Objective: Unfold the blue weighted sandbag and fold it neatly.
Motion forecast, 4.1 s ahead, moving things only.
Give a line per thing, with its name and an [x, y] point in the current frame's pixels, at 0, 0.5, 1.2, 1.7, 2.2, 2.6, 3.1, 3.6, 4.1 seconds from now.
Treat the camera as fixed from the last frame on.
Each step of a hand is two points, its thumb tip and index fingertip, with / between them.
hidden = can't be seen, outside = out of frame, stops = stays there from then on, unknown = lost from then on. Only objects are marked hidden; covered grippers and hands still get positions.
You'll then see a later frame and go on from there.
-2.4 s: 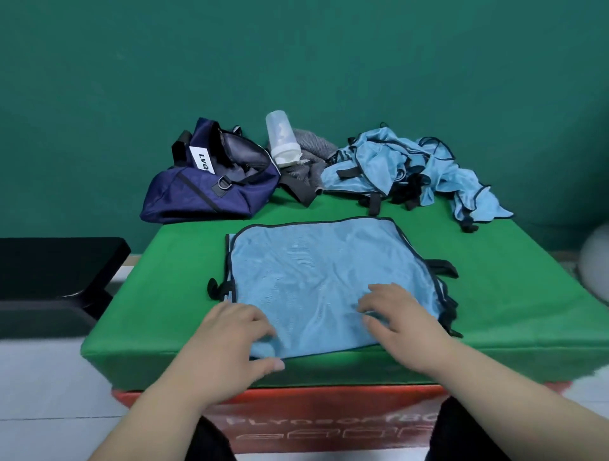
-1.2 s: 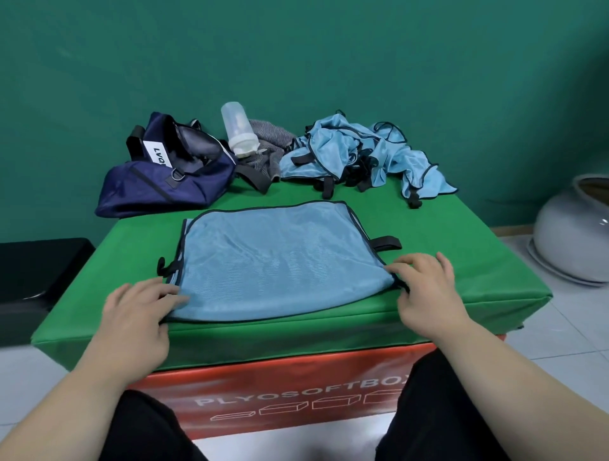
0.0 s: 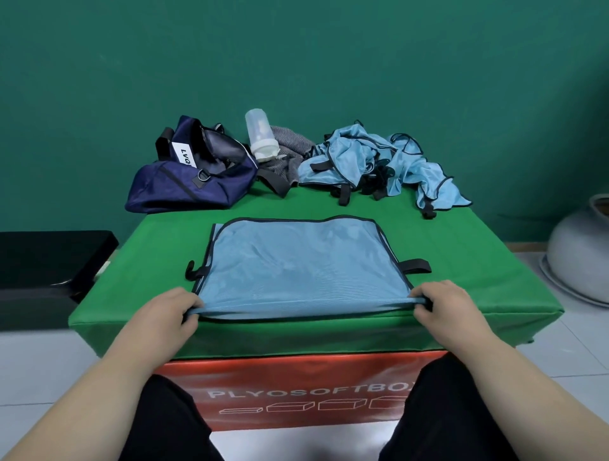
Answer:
light blue fabric vest with black trim: [303, 268] [310, 278] [310, 259] [304, 261] [299, 260] [295, 264] [284, 261] [295, 253] [296, 249]
left hand: [194, 316]/[203, 311] [201, 328]/[210, 303] [221, 231]/[215, 209] [266, 258]/[260, 237] [254, 251]/[242, 231] [243, 257]/[238, 236] [222, 243]/[235, 238] [220, 240]/[218, 223] [215, 235]/[211, 214]
right hand: [420, 309]/[409, 302] [448, 300]/[436, 288] [374, 219]/[384, 206] [330, 250]/[335, 232] [329, 250]/[334, 232] [332, 248]/[333, 230] [279, 250]/[290, 241] [221, 295]/[229, 282] [225, 260]/[233, 262]

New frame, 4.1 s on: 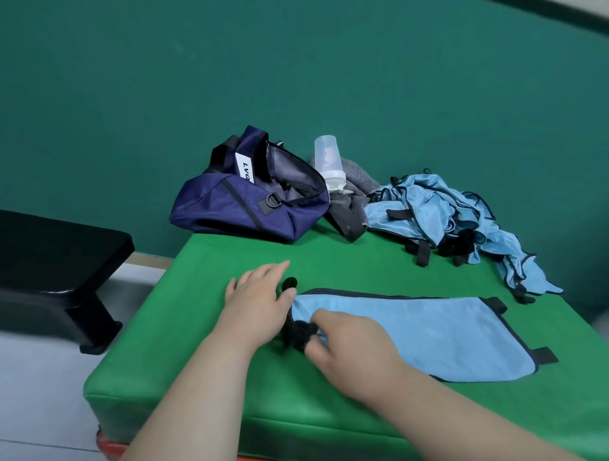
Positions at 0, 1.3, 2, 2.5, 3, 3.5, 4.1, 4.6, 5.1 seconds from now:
light blue fabric vest with black trim: [414, 335] outside [430, 314] [376, 306] [379, 313] [420, 347] [423, 355] [420, 359] [419, 352]
left hand: [292, 285]/[287, 254] [564, 195]/[604, 46] [393, 215]/[385, 175] [351, 239]/[343, 216] [354, 254]/[349, 232] [467, 395]/[441, 369] [391, 386]/[380, 342] outside/[405, 447] [390, 422]/[402, 409]
right hand: [315, 331]/[326, 336] outside [479, 201]/[473, 208] [402, 240]/[403, 243] [404, 255]/[406, 244] [448, 349]/[451, 337] [468, 423]/[474, 407] outside/[463, 450] outside/[450, 424]

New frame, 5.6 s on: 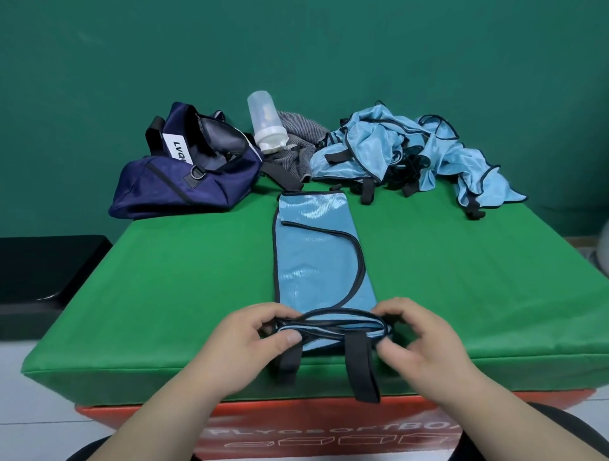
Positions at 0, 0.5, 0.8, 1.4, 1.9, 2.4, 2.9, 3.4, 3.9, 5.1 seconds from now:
light blue fabric vest with black trim: [324, 278] [329, 274] [329, 277] [326, 291] [327, 299] [331, 322] [329, 286] [326, 274] [329, 269] [321, 267]
left hand: [297, 333]/[306, 314] [301, 356]/[315, 291] [312, 325]/[320, 300] [301, 319]/[301, 298] [288, 353]/[308, 332] [281, 384]/[293, 363] [286, 274]/[291, 257] [284, 220]/[280, 210] [305, 262]/[313, 253] [325, 268]/[317, 229]
right hand: [379, 340]/[366, 312] [383, 310]/[376, 287] [382, 314]/[376, 295] [378, 322]/[382, 313] [394, 348]/[394, 333] [409, 385]/[417, 367] [374, 266]/[379, 251] [349, 223]/[351, 215] [339, 222]/[335, 213] [326, 249]/[322, 225]

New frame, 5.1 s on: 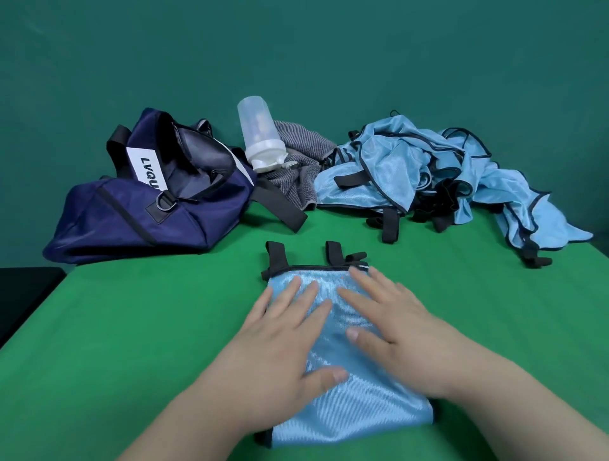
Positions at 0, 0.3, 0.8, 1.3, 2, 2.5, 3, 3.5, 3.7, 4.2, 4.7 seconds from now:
light blue fabric vest with black trim: [338, 354] [332, 352] [334, 343] [331, 344] [326, 336] [345, 376] [338, 366] stops
left hand: [347, 362]/[330, 290] [338, 410]/[316, 298] [338, 404]/[317, 294] outside/[332, 412] [280, 395]/[293, 385] [298, 384]/[283, 368] [282, 343]/[277, 323] [284, 358]/[272, 338] [270, 349]/[275, 340] [315, 371]/[319, 360] [329, 383]/[325, 320]
right hand: [347, 330]/[335, 281] [341, 350]/[336, 290] [354, 331]/[342, 286] outside/[370, 416] [380, 420]/[382, 379] [395, 380]/[403, 375] [382, 345]/[382, 329] [390, 351]/[388, 337] [388, 340]/[389, 336] [370, 354]/[376, 332] [355, 399]/[362, 309]

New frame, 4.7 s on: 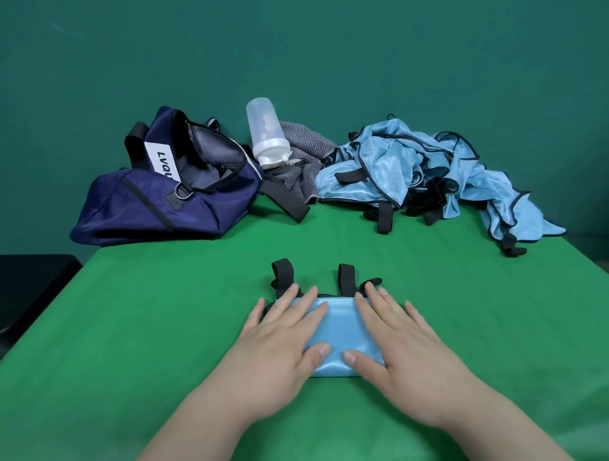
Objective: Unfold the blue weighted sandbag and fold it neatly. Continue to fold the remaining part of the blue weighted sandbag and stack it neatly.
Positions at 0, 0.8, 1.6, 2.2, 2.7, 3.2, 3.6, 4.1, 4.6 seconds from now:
light blue fabric vest with black trim: [338, 335] [232, 322] [179, 275] [164, 276] stops
light blue fabric vest with black trim: [371, 174] [371, 174] [371, 174] [371, 174] [371, 174] [371, 170] [367, 178] [367, 220] [366, 234]
left hand: [330, 342]/[326, 294] [189, 329]/[210, 277] [130, 280]/[143, 263] [271, 276]/[283, 271] [319, 255]/[324, 249] [316, 256]/[325, 251] [321, 258]/[326, 253] [329, 270]/[336, 263] [331, 277]/[337, 269]
right hand: [351, 352]/[358, 285] [227, 354]/[247, 280] [171, 302]/[196, 238] [334, 259]/[338, 227] [383, 210]/[395, 185] [397, 193]/[400, 190] [389, 225]/[396, 223] [393, 322]/[396, 312] [373, 285]/[384, 278]

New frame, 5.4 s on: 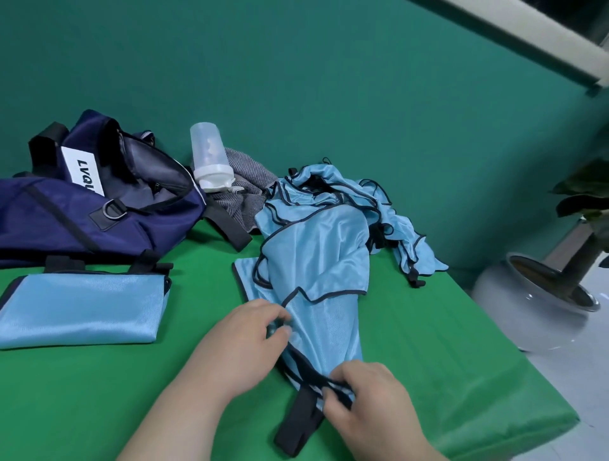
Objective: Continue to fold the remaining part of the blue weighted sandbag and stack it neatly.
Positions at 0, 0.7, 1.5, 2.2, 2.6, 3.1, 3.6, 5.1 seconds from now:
light blue fabric vest with black trim: [316, 290] [313, 311] [304, 307] [301, 304] [311, 310] [509, 393] hidden hidden
left hand: [291, 320]/[295, 315] [281, 320]/[277, 331] [244, 284]/[254, 273] [236, 288]/[248, 277] [271, 291]/[264, 297] [414, 394]/[408, 380] unknown
right hand: [324, 401]/[334, 395] [337, 313]/[335, 289] [304, 225]/[301, 228] [307, 231]/[306, 234] [344, 243]/[337, 242] [506, 265]/[507, 262] unknown

